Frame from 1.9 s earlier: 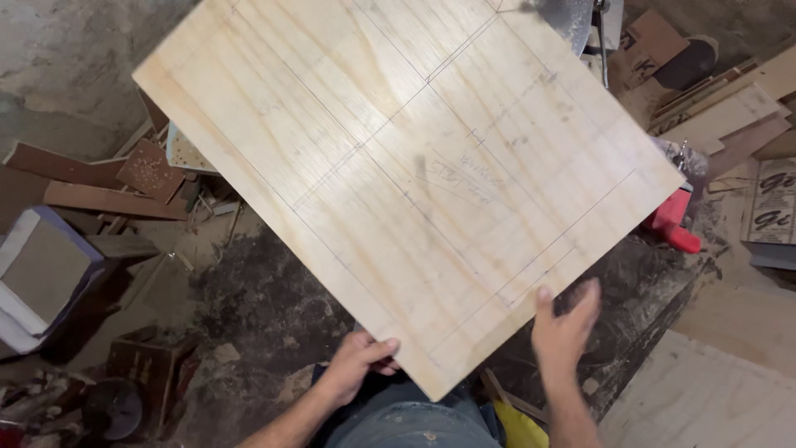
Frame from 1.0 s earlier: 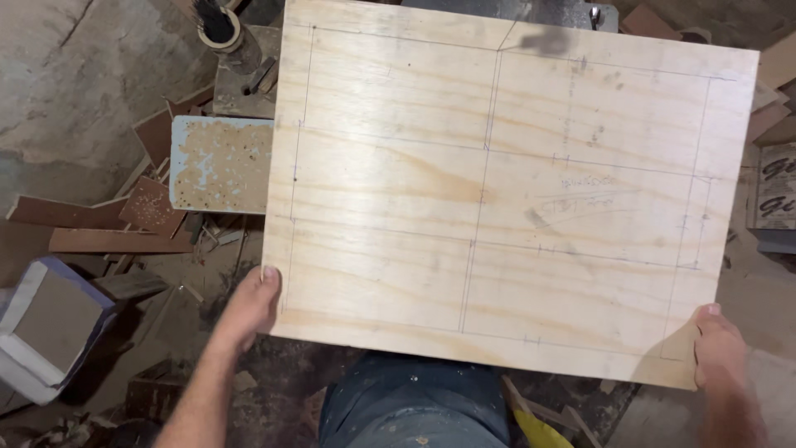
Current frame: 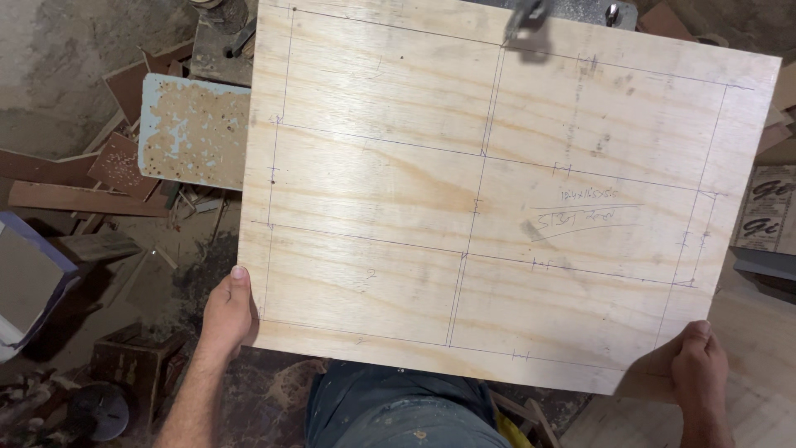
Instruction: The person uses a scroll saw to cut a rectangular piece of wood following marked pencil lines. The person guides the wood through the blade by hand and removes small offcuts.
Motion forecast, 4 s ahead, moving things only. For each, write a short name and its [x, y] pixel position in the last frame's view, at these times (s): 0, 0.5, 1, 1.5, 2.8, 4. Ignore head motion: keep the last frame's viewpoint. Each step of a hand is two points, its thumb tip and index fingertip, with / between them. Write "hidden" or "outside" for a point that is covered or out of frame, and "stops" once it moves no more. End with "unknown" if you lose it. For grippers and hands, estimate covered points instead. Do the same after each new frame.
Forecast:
plywood board with marked lines: [479, 204] [482, 209] [480, 205] [485, 204] [491, 205] [496, 203]
left hand: [240, 269]/[257, 278] [244, 271]/[258, 278] [241, 267]/[257, 276] [247, 270]/[262, 275] [248, 263]/[261, 270] [253, 257]/[263, 268]

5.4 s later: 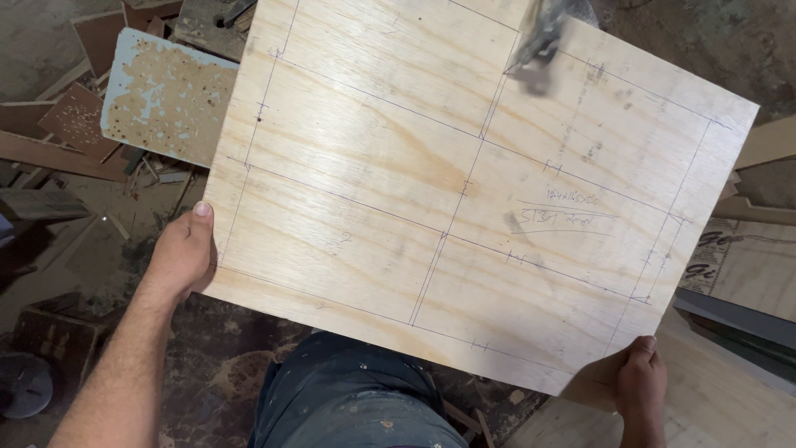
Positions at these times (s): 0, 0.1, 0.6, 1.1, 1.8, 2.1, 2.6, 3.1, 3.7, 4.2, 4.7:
plywood board with marked lines: [468, 185] [467, 184] [469, 178] [472, 174] [474, 167] [473, 164] [475, 159] [475, 155] [478, 150] [478, 145] [481, 141]
left hand: [205, 206]/[216, 222] [205, 206]/[217, 221] [205, 201]/[215, 218] [209, 196]/[220, 215] [208, 191]/[221, 209] [207, 188]/[218, 205] [208, 181]/[220, 195] [207, 176]/[220, 193] [207, 170]/[218, 186] [207, 167]/[221, 184] [208, 161]/[217, 177]
right hand: [651, 336]/[628, 341] [651, 336]/[629, 339] [653, 332]/[633, 337] [659, 327]/[634, 335] [662, 321]/[638, 327] [662, 318]/[640, 321] [664, 316]/[641, 318] [663, 312]/[640, 315] [667, 312]/[645, 314] [668, 303]/[642, 307] [670, 303]/[645, 305]

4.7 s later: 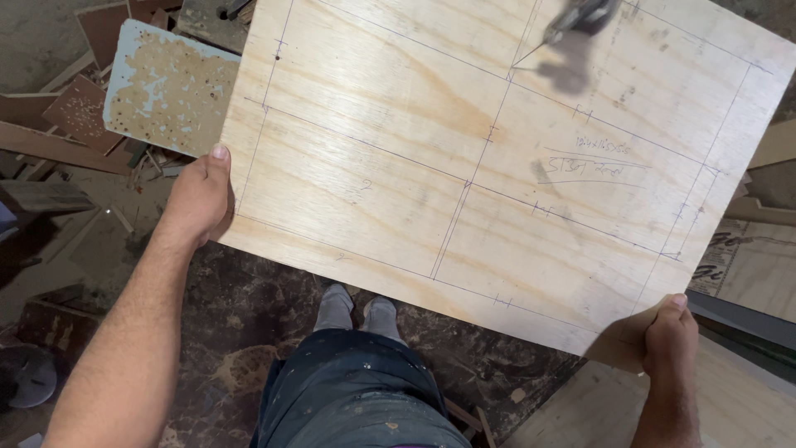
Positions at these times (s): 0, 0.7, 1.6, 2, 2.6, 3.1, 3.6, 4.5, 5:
plywood board with marked lines: [493, 131] [495, 126] [445, 106] [437, 116] [440, 111] [451, 121] [465, 141] [472, 147] [476, 151]
left hand: [222, 148]/[230, 165] [219, 137]/[226, 155] outside outside outside outside/[157, 12] [190, 126]/[208, 151] [210, 156]/[217, 179] [212, 163]/[220, 180]
right hand: [683, 297]/[657, 299] [682, 297]/[655, 300] [521, 350]/[502, 340] [496, 359]/[478, 350] [495, 357]/[474, 350] [540, 354]/[511, 354] [626, 328]/[601, 340] [648, 310]/[628, 318] [656, 310]/[635, 314]

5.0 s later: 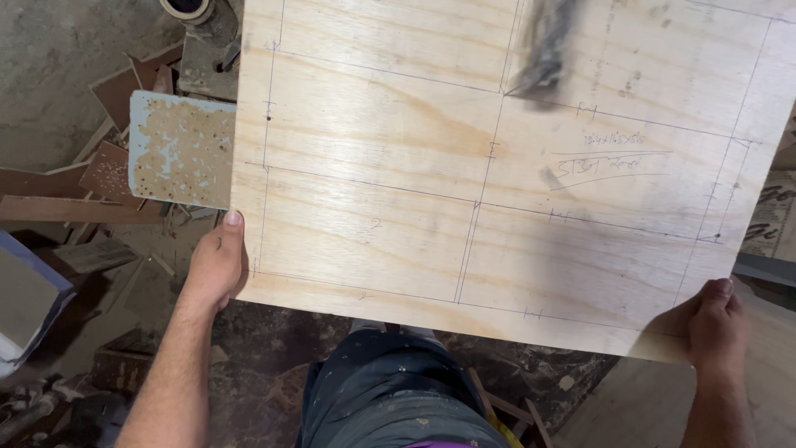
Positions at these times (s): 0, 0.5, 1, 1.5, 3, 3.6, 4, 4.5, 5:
plywood board with marked lines: [493, 148] [491, 145] [492, 139] [493, 134] [496, 125] [497, 120] [502, 114] [503, 104] [500, 94]
left hand: [235, 213]/[246, 226] [231, 205]/[243, 224] [232, 201]/[244, 222] [232, 195]/[242, 213] [236, 185]/[248, 202] [234, 178]/[247, 198] [235, 171]/[244, 188] [236, 168]/[244, 184] [234, 158]/[249, 178]
right hand: [726, 281]/[702, 287] [722, 278]/[697, 286] [725, 279]/[704, 284] [722, 271]/[694, 287] [725, 263]/[699, 268] [724, 260]/[696, 268] [730, 255]/[700, 267] [736, 245]/[704, 255] [733, 236]/[704, 239]

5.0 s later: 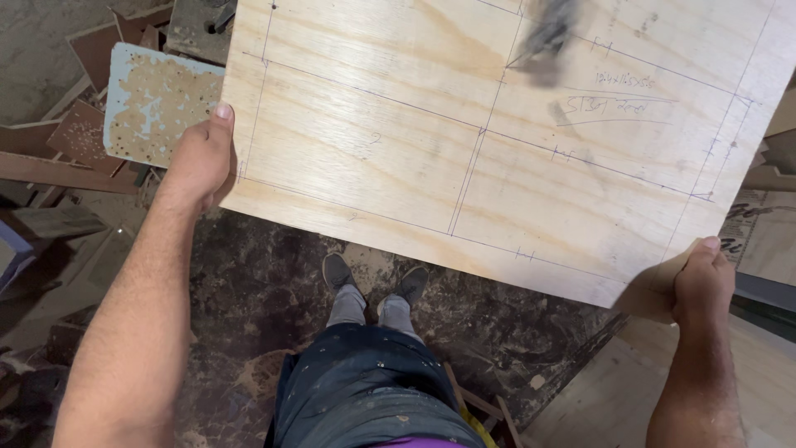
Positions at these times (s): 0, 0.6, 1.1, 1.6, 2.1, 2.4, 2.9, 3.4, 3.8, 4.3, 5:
plywood board with marked lines: [505, 72] [486, 122] [487, 106] [488, 112] [485, 148] [463, 189] [450, 202] [404, 124] [374, 98] [343, 25] [318, 143]
left hand: [223, 109]/[236, 135] [215, 158]/[229, 177] [189, 75]/[177, 85] [205, 119]/[193, 123] [228, 238]/[228, 246] [215, 270]/[216, 278] [193, 271]/[199, 276] [377, 356]/[377, 331] [275, 291]/[275, 283] [144, 165]/[145, 165] [83, 233]/[103, 239]
right hand: [715, 240]/[688, 242] [690, 281]/[665, 290] [612, 329]/[583, 325] [630, 323]/[608, 330] [687, 308]/[665, 316] [659, 343]/[637, 356] [632, 369]/[611, 367] [491, 370]/[464, 356] [537, 315]/[539, 312] [485, 268]/[479, 267] [425, 364]/[422, 355]

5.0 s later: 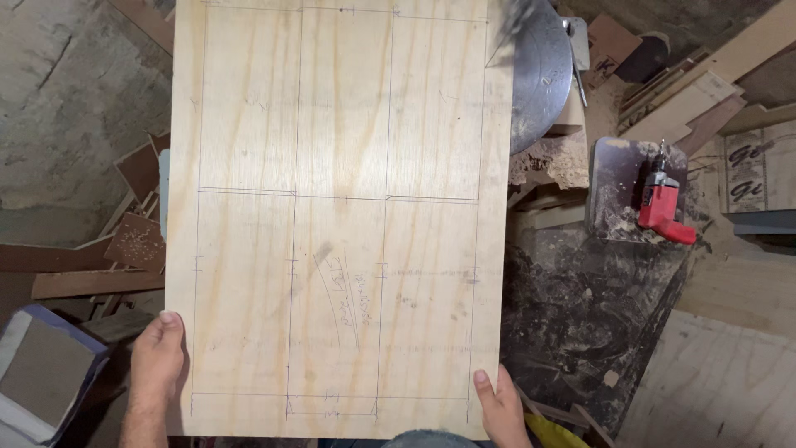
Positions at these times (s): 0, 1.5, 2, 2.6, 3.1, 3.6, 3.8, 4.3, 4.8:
plywood board with marked lines: [342, 197] [432, 254] [495, 259] [595, 253] [623, 215] [637, 203] [640, 206] [635, 202] [634, 196]
left hand: [173, 309]/[185, 315] [352, 442]/[371, 431] outside [370, 289]/[372, 284] [417, 312]/[422, 310] [432, 310]/[436, 308] stops
right hand: [478, 369]/[474, 364] [607, 430]/[589, 412] [614, 433]/[593, 413] [702, 423]/[678, 390] [738, 380]/[697, 353] [737, 340]/[685, 335] [739, 340]/[690, 331] [738, 344]/[696, 327] [740, 332]/[696, 323]

